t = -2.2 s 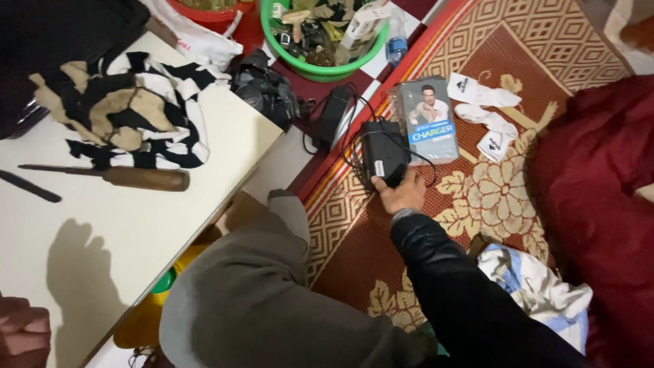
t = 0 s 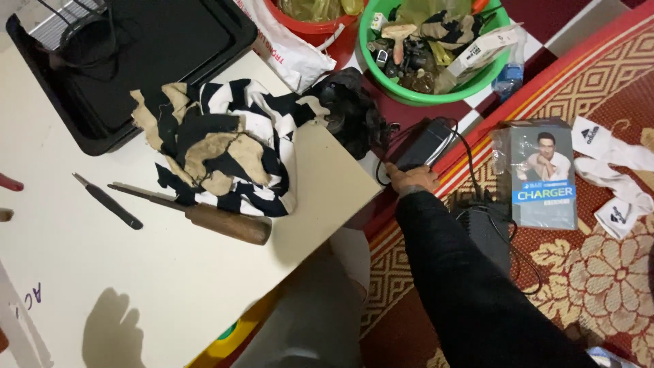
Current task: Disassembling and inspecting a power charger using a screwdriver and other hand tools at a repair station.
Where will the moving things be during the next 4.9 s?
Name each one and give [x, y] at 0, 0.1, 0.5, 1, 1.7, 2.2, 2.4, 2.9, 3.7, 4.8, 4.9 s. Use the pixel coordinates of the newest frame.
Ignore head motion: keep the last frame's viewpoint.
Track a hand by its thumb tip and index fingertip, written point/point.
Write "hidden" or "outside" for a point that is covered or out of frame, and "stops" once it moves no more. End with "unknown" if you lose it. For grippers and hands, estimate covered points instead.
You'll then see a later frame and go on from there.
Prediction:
large black XR power charger: [424, 148] [425, 148] [430, 153] [545, 176] outside outside hidden outside [418, 231] [71, 234] [44, 260]
right hand: [389, 163]/[423, 171] [395, 168]/[411, 178] [434, 169]/[436, 175] [564, 237]/[554, 208] outside unknown

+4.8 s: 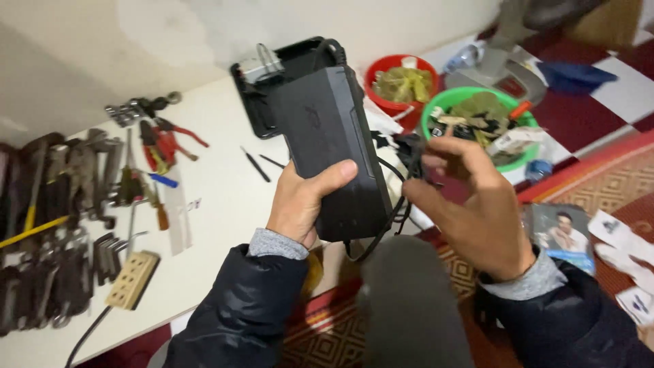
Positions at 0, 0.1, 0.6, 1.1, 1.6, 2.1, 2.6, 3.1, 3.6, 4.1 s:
large black XR power charger: [332, 153] [320, 160] [296, 185] [275, 184] [274, 179] [263, 182] [245, 180] [236, 182] [230, 222] [214, 214]
left hand: [345, 173]/[339, 152] [334, 177]/[326, 153] [278, 180]/[284, 174] [276, 208]/[273, 194] [268, 194]/[270, 193] [239, 179]/[262, 191] [222, 178]/[241, 190] [205, 188]/[227, 191] [194, 231]/[216, 219] [172, 222]/[187, 222]
right hand: [408, 194]/[426, 147] [379, 198]/[394, 136] [306, 213]/[294, 167] [301, 181]/[291, 158] [308, 200]/[295, 159] [298, 211]/[286, 171] [276, 244]/[276, 211] [286, 225]/[292, 195] [314, 214]/[321, 221] [384, 116]/[372, 127]

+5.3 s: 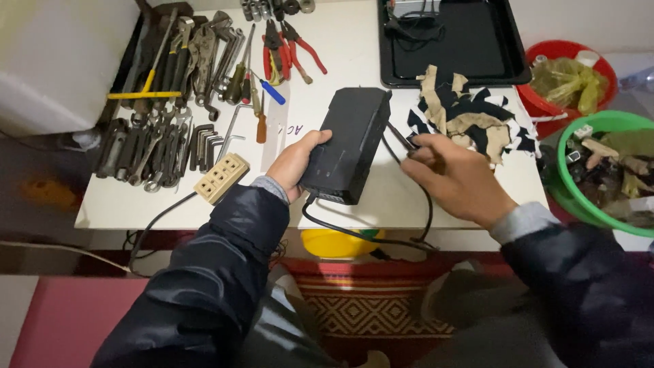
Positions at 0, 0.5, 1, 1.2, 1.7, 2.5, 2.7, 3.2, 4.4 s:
large black XR power charger: [346, 145] [368, 115] [367, 119] [359, 131] [354, 132] [341, 121] stops
left hand: [330, 133]/[328, 144] [338, 108]/[350, 125] [358, 111]/[344, 112] [345, 110]/[356, 121] [310, 110]/[342, 113] [297, 97]/[331, 99] [295, 98]/[328, 98] [293, 97]/[327, 98] [298, 93]/[330, 96]
right hand: [403, 165]/[413, 143] [379, 151]/[372, 116] [345, 150]/[380, 96] [336, 171]/[379, 95] [358, 177]/[399, 85] [374, 166]/[374, 118] [374, 169]/[368, 122] [372, 171]/[364, 126] [369, 182]/[363, 136]

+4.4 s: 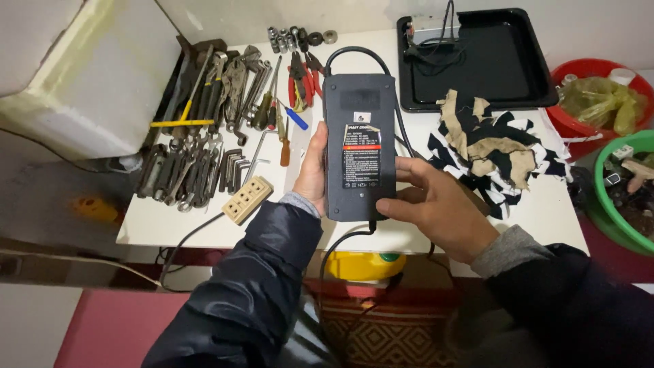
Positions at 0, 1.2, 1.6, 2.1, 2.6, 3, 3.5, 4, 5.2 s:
large black XR power charger: [360, 147] [359, 155] [365, 158] [372, 152] [370, 153] [370, 152] [376, 170] [382, 179] [390, 191]
left hand: [316, 127]/[349, 128] [320, 122]/[357, 140] [328, 128]/[362, 145] [351, 130]/[366, 142] [356, 134]/[367, 145] [348, 132]/[362, 143] [358, 146]/[375, 160] [370, 169]/[370, 176] [380, 180]/[354, 165]
right hand: [386, 212]/[380, 166] [388, 181]/[388, 161] [395, 173]/[391, 161] [409, 167]/[402, 146] [392, 169]/[400, 154] [383, 180]/[396, 152] [368, 203]/[400, 169] [388, 216]/[412, 173] [455, 259]/[452, 219]

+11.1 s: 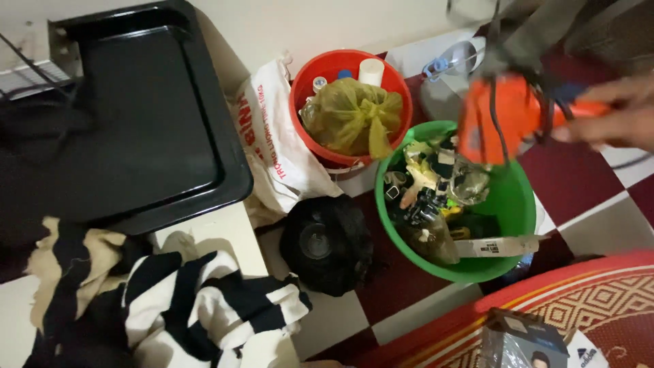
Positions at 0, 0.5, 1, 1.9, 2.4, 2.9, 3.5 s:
orange soldering gun with cord: [506, 114] [337, 57] [326, 97] [336, 111] stops
yellow-handled screwdriver: hidden hidden hidden [436, 230] [443, 230] [470, 224] [469, 79]
right hand: [567, 136]/[565, 130] [359, 81]/[378, 92] [340, 125]/[351, 123] [465, 227]/[471, 232] [462, 232]/[461, 231] [502, 215]/[509, 223] [472, 111]/[462, 99]

